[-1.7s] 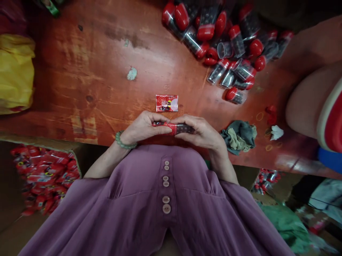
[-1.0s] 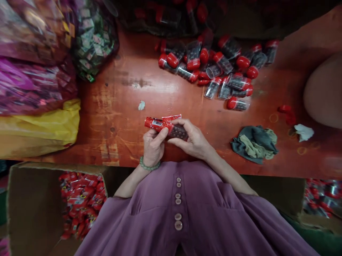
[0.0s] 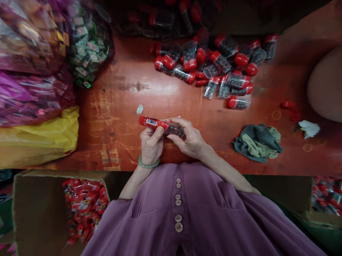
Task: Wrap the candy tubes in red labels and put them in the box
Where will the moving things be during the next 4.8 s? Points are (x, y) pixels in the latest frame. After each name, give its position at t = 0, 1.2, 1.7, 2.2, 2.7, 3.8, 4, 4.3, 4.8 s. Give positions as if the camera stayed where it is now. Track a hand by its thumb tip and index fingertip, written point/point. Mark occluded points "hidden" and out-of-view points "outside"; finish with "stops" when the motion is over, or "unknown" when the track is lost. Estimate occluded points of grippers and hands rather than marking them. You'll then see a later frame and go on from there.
clear candy tube with red cap: (172, 129) (167, 127) (165, 140) (134, 172) (74, 204) hidden hidden hidden hidden
red label sleeve: (152, 123) (151, 119) (156, 137) (127, 173) (73, 203) hidden hidden hidden hidden
clear candy tube with red cap: (238, 102) (238, 102) (238, 102) (238, 102) (238, 102) (220, 112) (208, 120) (203, 126) (200, 132)
stack of flat red labels: (171, 119) (171, 119) (171, 119) (171, 119) (170, 126) (175, 123) (174, 126) (176, 127) (175, 134)
left hand: (164, 127)/(165, 125) (167, 124)/(167, 123) (163, 138)/(163, 136) (139, 170)/(140, 165) (108, 176)/(90, 169) (176, 128)/(178, 125) (173, 125)/(174, 128) (174, 128)/(176, 126) (178, 136)/(176, 136)
right hand: (169, 136)/(168, 119) (172, 134)/(168, 125) (169, 146)/(166, 134) (164, 163)/(162, 151) (178, 129)/(172, 127) (216, 114)/(214, 106) (210, 120)/(207, 108) (208, 123)/(201, 112) (204, 131)/(199, 120)

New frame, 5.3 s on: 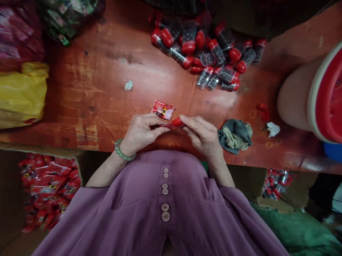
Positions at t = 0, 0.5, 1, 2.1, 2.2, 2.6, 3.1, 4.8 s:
clear candy tube with red cap: (181, 124) (176, 126) (175, 132) (166, 116) (165, 116) (169, 110) (165, 106) hidden
red label sleeve: (165, 126) (162, 128) (163, 132) (152, 107) (152, 108) (155, 102) (157, 102) hidden
left hand: (170, 129)/(172, 125) (171, 131)/(169, 130) (171, 135)/(171, 137) (159, 115)/(161, 115) (160, 115)/(161, 115) (167, 109)/(166, 111) (167, 111)/(167, 111) (88, 147)/(65, 128)
right hand: (185, 128)/(178, 116) (179, 131)/(170, 122) (175, 136)/(165, 130) (164, 121)/(160, 108) (165, 123)/(160, 109) (168, 120)/(164, 104) (165, 113)/(168, 106) (168, 116)/(161, 111)

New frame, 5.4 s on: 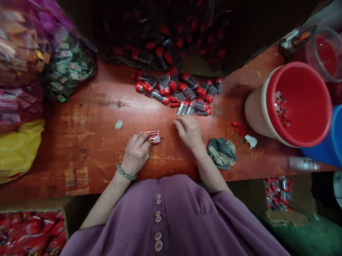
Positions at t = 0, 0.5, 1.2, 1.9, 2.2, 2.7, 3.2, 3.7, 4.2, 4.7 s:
clear candy tube with red cap: (183, 108) (180, 109) (176, 137) (178, 148) (170, 151) (171, 151) (171, 157) (170, 159) (162, 156) (162, 154)
red label sleeve: hidden hidden hidden (159, 152) (158, 151) (158, 154) (156, 157) (155, 160) (147, 152) (146, 148)
left hand: (149, 143)/(154, 142) (151, 141)/(154, 136) (150, 139)/(152, 141) (155, 152)/(158, 152) (158, 154)/(159, 153) (159, 155)/(160, 154) (162, 158)/(162, 158) (164, 157)/(165, 160) (149, 157)/(153, 150) (154, 150)/(154, 147)
right hand: (173, 122)/(172, 122) (174, 109)/(181, 100) (173, 142)/(174, 128) (174, 153)/(172, 138) (171, 157)/(162, 147) (173, 155)/(163, 146) (171, 160)/(161, 150) (169, 165)/(159, 155) (161, 162)/(157, 150) (159, 162)/(156, 145)

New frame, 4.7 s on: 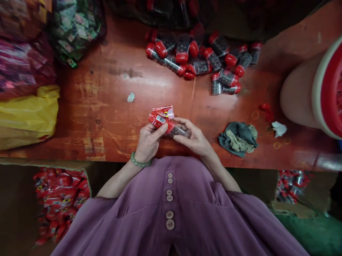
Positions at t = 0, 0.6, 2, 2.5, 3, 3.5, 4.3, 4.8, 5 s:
clear candy tube with red cap: (177, 130) (173, 125) (178, 133) (188, 146) (189, 143) (179, 130) (175, 141) (168, 137) (160, 137)
red label sleeve: (160, 122) (156, 117) (157, 120) (169, 139) (172, 132) (161, 118) (154, 130) (149, 122) (140, 127)
left hand: (168, 124)/(168, 123) (170, 117)/(170, 118) (173, 130)/(172, 125) (185, 141)/(178, 130) (187, 136)/(180, 125) (172, 127)/(173, 124) (173, 143)/(173, 133) (158, 136)/(158, 128) (152, 136)/(156, 128)
right hand: (173, 138)/(171, 120) (172, 130)/(169, 120) (173, 138)/(176, 130) (183, 150)/(184, 140) (185, 148)/(186, 140) (176, 135)/(178, 127) (176, 145)/(173, 137) (167, 142)/(166, 133) (164, 143)/(161, 135)

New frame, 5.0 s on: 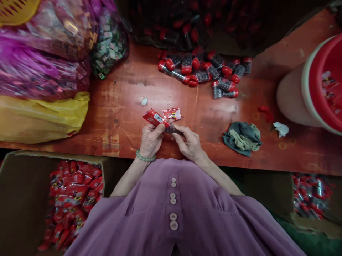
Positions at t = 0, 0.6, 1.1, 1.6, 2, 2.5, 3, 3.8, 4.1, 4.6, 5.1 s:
clear candy tube with red cap: (171, 129) (172, 123) (170, 121) (170, 122) (169, 122) (168, 121) (170, 121) (166, 123) (164, 122) (164, 119) (162, 119)
red label sleeve: (156, 119) (157, 112) (156, 112) (156, 114) (155, 110) (155, 112) (160, 111) (157, 112) (152, 112) (157, 106) (155, 107)
left hand: (166, 124)/(168, 121) (167, 118)/(167, 118) (165, 116)/(166, 115) (166, 118)/(164, 115) (167, 118)/(167, 116) (163, 116)/(164, 116) (168, 116)/(165, 115) (161, 115)/(165, 120) (160, 120)/(164, 124) (158, 120)/(161, 117) (154, 122)/(158, 120)
right hand: (174, 135)/(171, 128) (172, 128)/(172, 123) (171, 127)/(170, 121) (170, 127)/(170, 124) (168, 127)/(169, 123) (168, 128)/(166, 116) (170, 127)/(166, 115) (168, 126)/(166, 119) (165, 126)/(164, 117) (167, 121)/(167, 115) (164, 123)/(164, 115)

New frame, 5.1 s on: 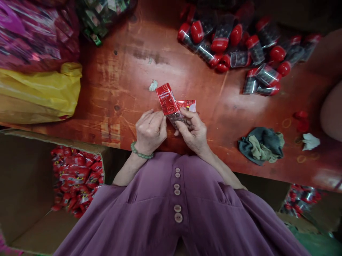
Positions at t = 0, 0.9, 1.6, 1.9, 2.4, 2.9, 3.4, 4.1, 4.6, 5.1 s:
clear candy tube with red cap: (175, 116) (178, 107) (168, 114) (168, 114) (173, 116) (170, 119) (166, 124) (165, 121) (168, 122) (167, 118)
red label sleeve: (167, 99) (173, 86) (159, 101) (159, 101) (158, 104) (152, 107) (148, 113) (154, 107) (152, 110) (152, 106)
left hand: (164, 118)/(168, 116) (171, 116)/(171, 120) (166, 110)/(168, 107) (165, 109)/(169, 107) (167, 110)/(167, 109) (162, 115)/(164, 108) (163, 122)/(164, 112) (161, 114)/(163, 110) (163, 116)/(163, 110) (159, 110)/(158, 105)
right hand: (176, 122)/(177, 111) (176, 114)/(179, 100) (171, 122)/(171, 110) (171, 121)/(169, 107) (172, 122)/(172, 110) (168, 124)/(171, 119) (165, 128)/(168, 124) (168, 123)/(168, 121) (166, 124)/(167, 122) (166, 122)/(168, 117)

